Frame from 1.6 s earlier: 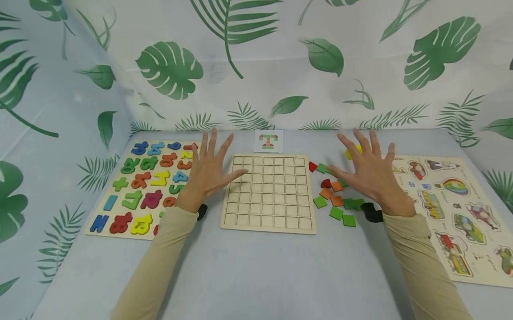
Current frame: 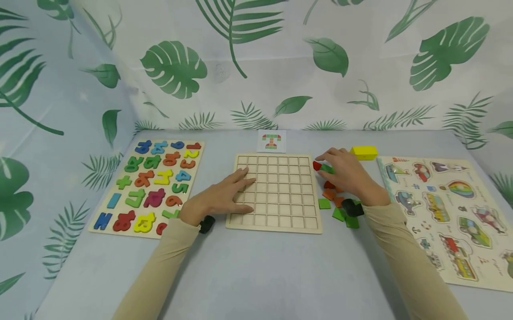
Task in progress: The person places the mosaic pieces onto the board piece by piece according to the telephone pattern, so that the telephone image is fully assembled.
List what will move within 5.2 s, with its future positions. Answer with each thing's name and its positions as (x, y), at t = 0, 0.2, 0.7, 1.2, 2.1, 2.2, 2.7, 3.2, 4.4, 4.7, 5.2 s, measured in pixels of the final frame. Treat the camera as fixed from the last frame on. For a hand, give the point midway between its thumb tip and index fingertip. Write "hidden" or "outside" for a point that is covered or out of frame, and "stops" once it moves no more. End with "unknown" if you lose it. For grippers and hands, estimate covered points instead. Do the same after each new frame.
red quarter-circle tile: (317, 165) (317, 166) (317, 163) (317, 163) (316, 163) (316, 162) (312, 160) (311, 166) (301, 164) (297, 166) (293, 168)
left hand: (263, 193) (261, 192) (257, 180) (256, 182) unknown
right hand: (326, 167) (325, 167) (325, 166) (325, 166) (324, 165) (325, 164) (323, 163) (319, 168) (306, 164) (305, 165) (301, 167)

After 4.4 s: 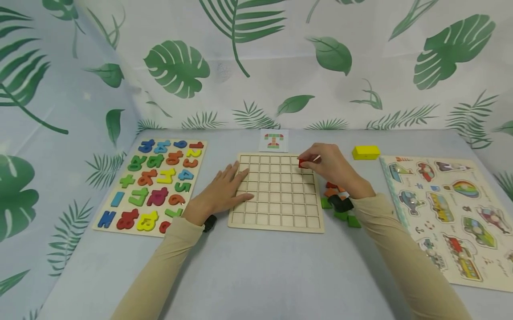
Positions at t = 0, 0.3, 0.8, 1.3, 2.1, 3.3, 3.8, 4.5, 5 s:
red quarter-circle tile: (303, 164) (300, 165) (295, 167) stops
right hand: (309, 163) (307, 165) (303, 166) (302, 166) (302, 167) (351, 172) (359, 183) stops

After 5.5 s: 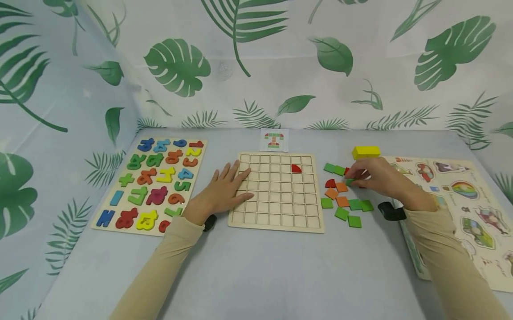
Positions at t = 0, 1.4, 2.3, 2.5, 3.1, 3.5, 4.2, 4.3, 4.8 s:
green square tile: (349, 180) (287, 166) stops
right hand: (357, 183) (295, 164) (293, 166) (293, 166) (293, 167) (294, 168) (343, 161) (343, 162) (334, 167)

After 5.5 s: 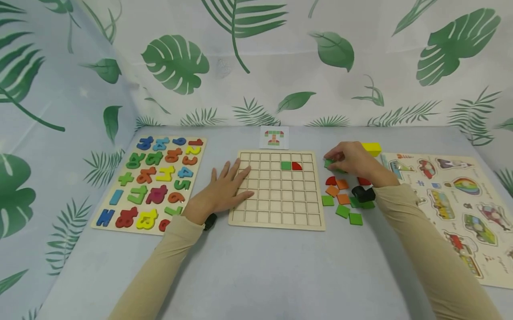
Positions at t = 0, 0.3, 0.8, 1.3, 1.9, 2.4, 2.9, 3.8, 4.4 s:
green square tile: (329, 164) (328, 163) (328, 163) (319, 158) (283, 158) (276, 165) stops
right hand: (334, 164) (335, 164) (335, 165) (326, 159) (290, 158) (282, 162) (282, 164) (281, 165) (294, 170)

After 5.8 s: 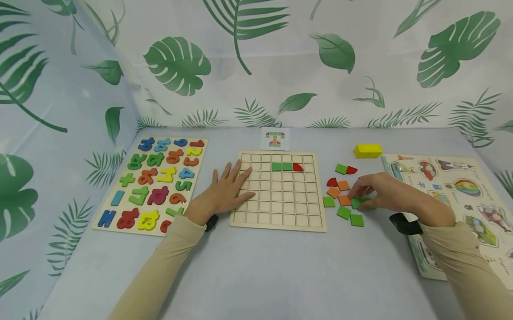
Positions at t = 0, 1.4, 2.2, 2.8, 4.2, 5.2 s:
green square tile: (357, 203) (330, 178) (272, 163) (265, 166) stops
right hand: (362, 205) (336, 181) (280, 162) (273, 164) (273, 167) (321, 165)

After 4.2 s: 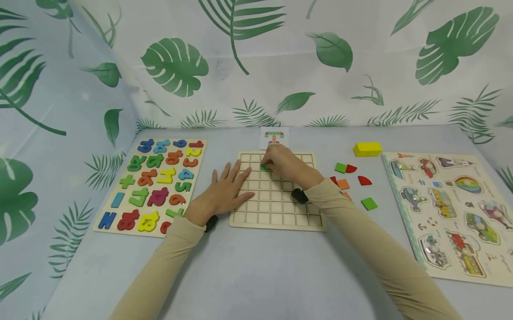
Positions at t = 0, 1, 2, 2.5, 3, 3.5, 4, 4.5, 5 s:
red quarter-circle tile: (351, 168) hidden (350, 169) (350, 169) (350, 170) (354, 172) (353, 166) (311, 163) (272, 167)
right hand: (272, 166) (320, 164) (355, 172) (354, 171) (354, 171) (358, 173) (357, 172) (318, 166) (280, 170)

